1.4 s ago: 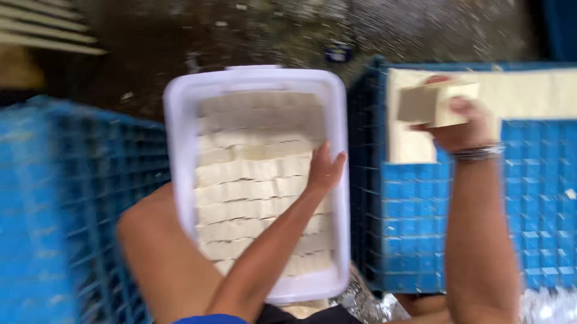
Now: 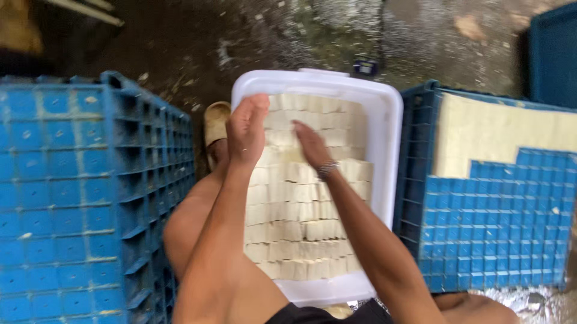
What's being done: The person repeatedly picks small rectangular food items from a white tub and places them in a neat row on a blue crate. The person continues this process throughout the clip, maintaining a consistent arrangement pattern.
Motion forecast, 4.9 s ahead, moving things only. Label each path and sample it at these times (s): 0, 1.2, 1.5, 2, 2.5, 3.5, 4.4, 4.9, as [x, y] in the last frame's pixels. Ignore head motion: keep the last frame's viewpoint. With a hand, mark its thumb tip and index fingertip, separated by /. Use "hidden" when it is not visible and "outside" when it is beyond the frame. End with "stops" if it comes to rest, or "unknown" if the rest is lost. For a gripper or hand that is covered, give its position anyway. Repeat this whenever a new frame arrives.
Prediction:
stack of white tofu pieces: hidden [503, 166] [513, 165] [488, 167] [481, 165] [476, 183] [461, 163] [296, 146]
left hand: [261, 108]/[266, 109] [254, 142]/[243, 136] [246, 141]/[220, 129] [259, 148]/[225, 122] [271, 151]/[236, 124] [274, 148]/[241, 125] [288, 138]/[283, 142] [292, 124]/[289, 140]
right hand: [299, 128]/[295, 123] [496, 165]/[507, 165] [500, 165]/[501, 164] [477, 165]/[492, 167] [474, 164]/[480, 164] [470, 183]/[462, 181] [469, 161]/[454, 146] [288, 153]/[301, 141]

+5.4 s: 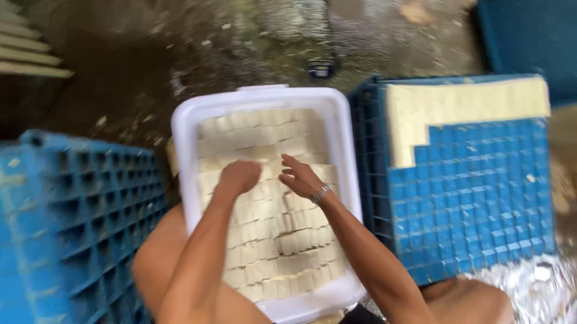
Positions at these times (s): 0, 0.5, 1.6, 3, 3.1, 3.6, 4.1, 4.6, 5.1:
stack of white tofu pieces: [403, 157] [401, 165] [423, 144] [283, 158] [280, 163] hidden hidden hidden hidden
stack of white tofu pieces: hidden hidden hidden hidden hidden [534, 115] [534, 115] [508, 128] [514, 115]
left hand: [254, 172]/[251, 177] [283, 180]/[273, 177] [286, 184]/[273, 181] [278, 187]/[275, 179] [276, 186]/[269, 179] [280, 156]/[276, 157] [340, 153]/[315, 133] [361, 151]/[334, 138] [341, 158]/[316, 144]
right hand: [281, 177]/[283, 155] [394, 164]/[403, 166] [414, 145]/[418, 141] [279, 162]/[290, 152] [278, 165]/[288, 155] [286, 172]/[289, 153] [498, 194]/[498, 190] [527, 129]/[533, 124] [531, 110]/[534, 109]

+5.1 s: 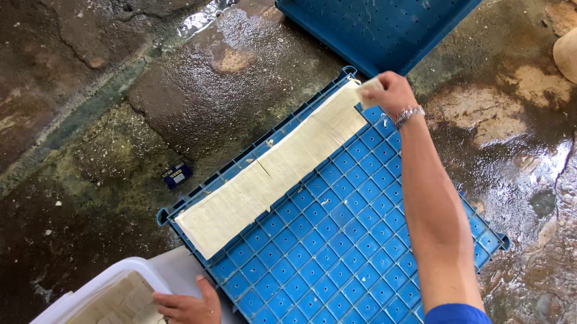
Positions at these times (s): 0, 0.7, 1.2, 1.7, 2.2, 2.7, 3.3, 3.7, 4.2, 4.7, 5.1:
stack of white tofu pieces: [369, 93] [358, 94] [348, 122] [341, 107] [343, 108] [267, 188] [154, 308] [163, 309] [155, 314] [154, 318] hidden
left hand: [201, 279]/[152, 297] [201, 277]/[149, 296] [200, 275]/[148, 295] [202, 276]/[150, 296] [206, 271]/[154, 290] [197, 273]/[156, 281] outside outside outside/[143, 322] [138, 322]/[142, 313] [196, 290]/[160, 292]
right hand: [363, 95]/[370, 88] [351, 102]/[361, 94] [341, 129]/[354, 122] [337, 110]/[344, 103] [333, 113]/[348, 90] unknown

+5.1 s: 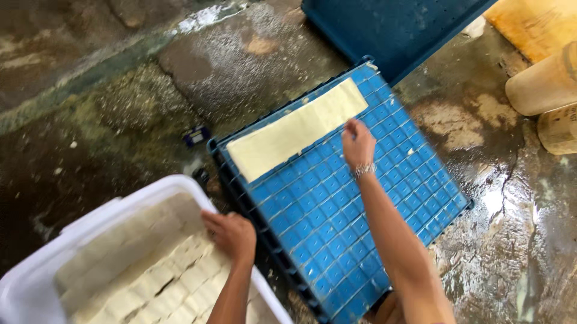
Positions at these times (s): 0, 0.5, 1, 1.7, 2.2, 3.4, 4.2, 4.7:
stack of white tofu pieces: [358, 104] [354, 112] [360, 93] [351, 98] [345, 118] [340, 101] [332, 128] [349, 120]
left hand: [231, 215]/[200, 214] [239, 215]/[203, 214] [244, 213]/[202, 214] [247, 212]/[203, 212] [246, 210]/[203, 210] [246, 209]/[203, 208] [247, 208]/[204, 210] [243, 205]/[206, 206]
right hand: [344, 133]/[345, 127] [350, 113]/[361, 113] [357, 98]/[360, 94] [347, 103]/[352, 97] [342, 120]/[346, 117] [334, 101]/[339, 97] [329, 133]/[336, 116] [350, 113]/[341, 111]

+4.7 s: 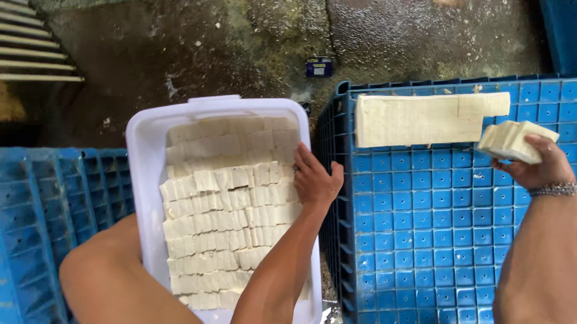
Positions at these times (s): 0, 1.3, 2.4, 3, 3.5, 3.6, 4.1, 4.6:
stack of white tofu pieces: [517, 141] [274, 148] [280, 164] hidden hidden hidden hidden hidden
stack of white tofu pieces: [497, 103] [497, 103] [497, 103] [497, 103] [491, 107] [494, 103] [485, 124] [476, 132]
left hand: [332, 164]/[300, 145] [261, 187]/[255, 179] [259, 142]/[264, 139] [289, 165]/[282, 158] [300, 162]/[295, 165] [302, 163]/[297, 165] [254, 160]/[248, 158] [287, 166]/[276, 149]
right hand: [527, 134]/[513, 124] [265, 148]/[279, 133] [268, 156]/[278, 153] [496, 139]/[498, 133] [490, 103]/[498, 107] [490, 103]/[501, 107] [481, 127]/[492, 119] [467, 131]/[485, 129]

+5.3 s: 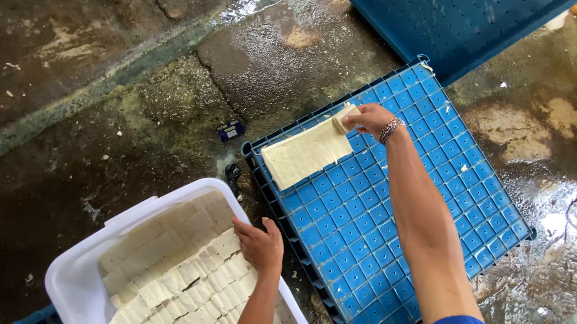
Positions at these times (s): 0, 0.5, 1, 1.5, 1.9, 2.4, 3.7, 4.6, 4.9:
stack of white tofu pieces: [346, 118] [347, 133] [336, 149] [344, 147] [326, 126] [318, 128] [141, 271] hidden hidden
left hand: [264, 219]/[231, 220] [265, 221]/[232, 221] [266, 220]/[231, 221] [265, 221]/[230, 221] [266, 222]/[231, 222] [266, 220]/[232, 219] outside [33, 298]/[41, 285] [152, 264]/[137, 261]
right hand: [345, 121]/[348, 121] [339, 138]/[344, 132] [331, 154]/[335, 146] [339, 148]/[340, 136] [322, 131]/[327, 127] [312, 135]/[327, 112] [127, 282]/[148, 257] [123, 259]/[126, 254] [246, 266]/[246, 255]

